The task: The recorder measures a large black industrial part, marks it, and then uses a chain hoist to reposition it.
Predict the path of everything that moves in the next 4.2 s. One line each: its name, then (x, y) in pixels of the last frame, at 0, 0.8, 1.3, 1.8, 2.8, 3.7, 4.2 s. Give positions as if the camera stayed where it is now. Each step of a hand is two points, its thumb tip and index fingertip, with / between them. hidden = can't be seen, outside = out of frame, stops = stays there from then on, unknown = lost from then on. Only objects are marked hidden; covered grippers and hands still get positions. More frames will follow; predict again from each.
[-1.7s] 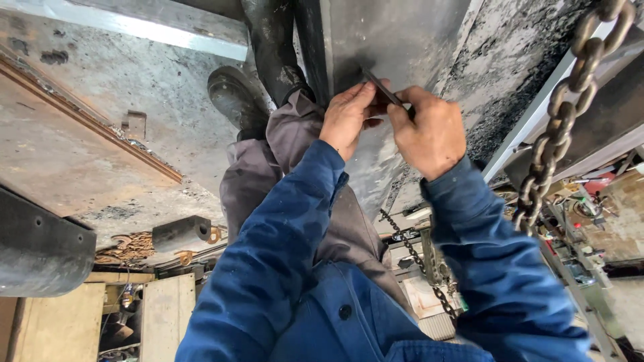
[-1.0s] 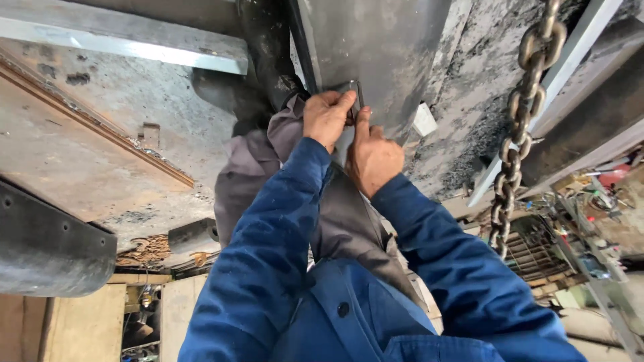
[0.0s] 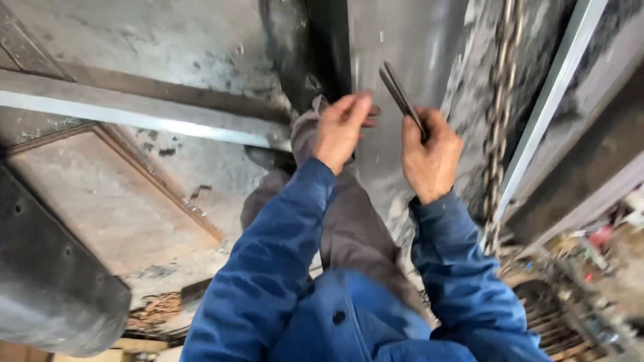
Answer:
metal divider calipers: (404, 101) (409, 56) (409, 53) (398, 47) (389, 69) outside outside
left hand: (365, 93)/(371, 90) (389, 50)/(386, 52) (391, 45)/(388, 49) (384, 52)/(394, 56) (378, 56)/(379, 72) outside outside
right hand: (411, 114)/(415, 110) (420, 60)/(421, 55) (420, 57)/(421, 54) (419, 60)/(415, 34) (394, 107)/(406, 69) outside outside

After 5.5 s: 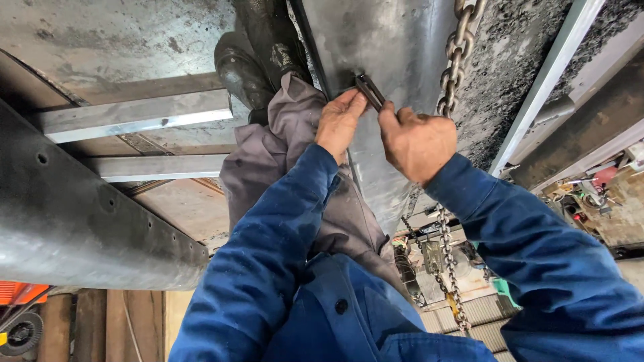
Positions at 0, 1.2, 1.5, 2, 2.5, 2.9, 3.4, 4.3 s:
metal divider calipers: (374, 97) (383, 105) (377, 82) outside outside outside outside outside
left hand: (365, 94)/(374, 93) (344, 93)/(350, 105) (355, 63)/(362, 69) outside outside outside outside outside
right hand: (389, 126)/(389, 112) (400, 116)/(381, 112) (384, 108)/(375, 105) outside outside outside outside outside

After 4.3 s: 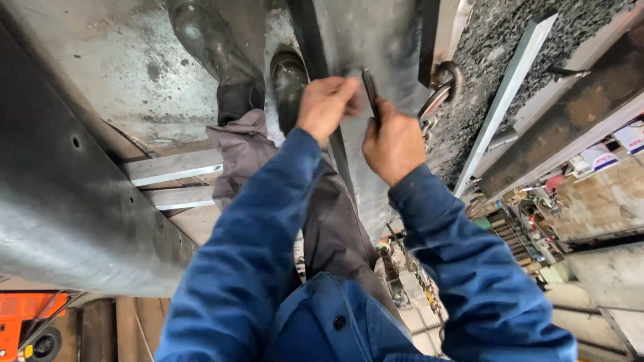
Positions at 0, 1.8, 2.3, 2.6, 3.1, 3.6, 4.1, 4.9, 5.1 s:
metal divider calipers: (372, 99) hidden hidden (242, 268) (271, 288) (287, 299) (305, 291) (323, 283) (334, 280)
left hand: (354, 81)/(357, 96) (340, 248)/(322, 213) unknown
right hand: (376, 121)/(380, 98) (161, 285)/(151, 278) (193, 272)/(187, 262) (242, 275)/(233, 265) (258, 265)/(252, 256) (285, 302)/(283, 297) (294, 275)/(286, 272) (323, 284)/(321, 283) (334, 281)/(333, 280)

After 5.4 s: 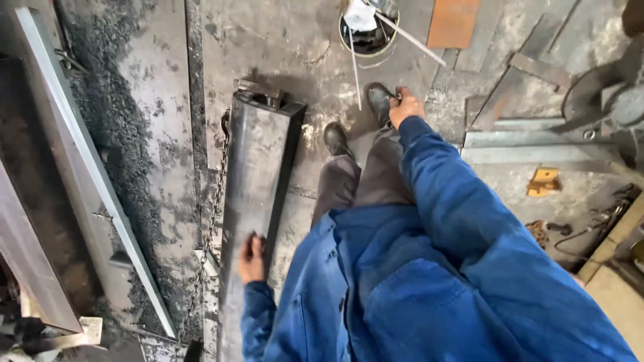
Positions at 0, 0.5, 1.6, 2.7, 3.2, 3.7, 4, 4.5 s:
left hand: (259, 241)/(259, 234) (328, 251)/(328, 248) (394, 200)/(386, 205) (390, 198)/(381, 203) (394, 201)/(385, 205) (390, 197)/(381, 202) (387, 192)/(378, 199) (386, 191)/(377, 198)
right hand: (392, 102)/(399, 91) (452, 94)/(454, 86) unknown

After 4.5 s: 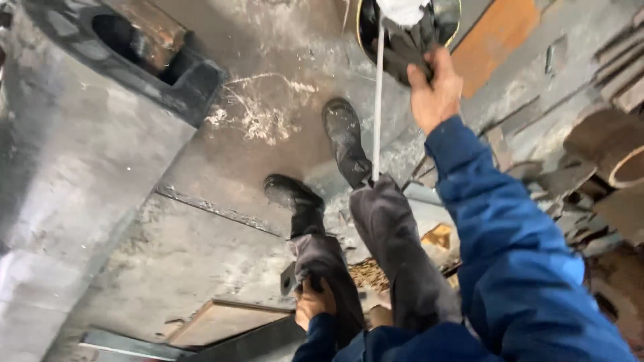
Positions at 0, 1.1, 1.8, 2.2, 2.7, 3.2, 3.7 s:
gray work glove with orange cuff: (415, 48) (340, 314) outside outside outside outside outside
gray work glove with orange cuff: (399, 60) (306, 312) outside outside outside outside outside
left hand: (321, 273)/(304, 270) (269, 314)/(273, 287) outside outside outside outside outside
right hand: (415, 61)/(429, 52) (368, 319)/(360, 299) outside outside outside outside outside

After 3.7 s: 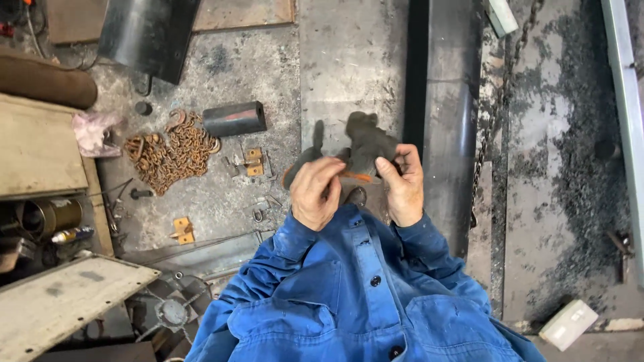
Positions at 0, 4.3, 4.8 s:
gray work glove with orange cuff: (367, 149) hidden (276, 121)

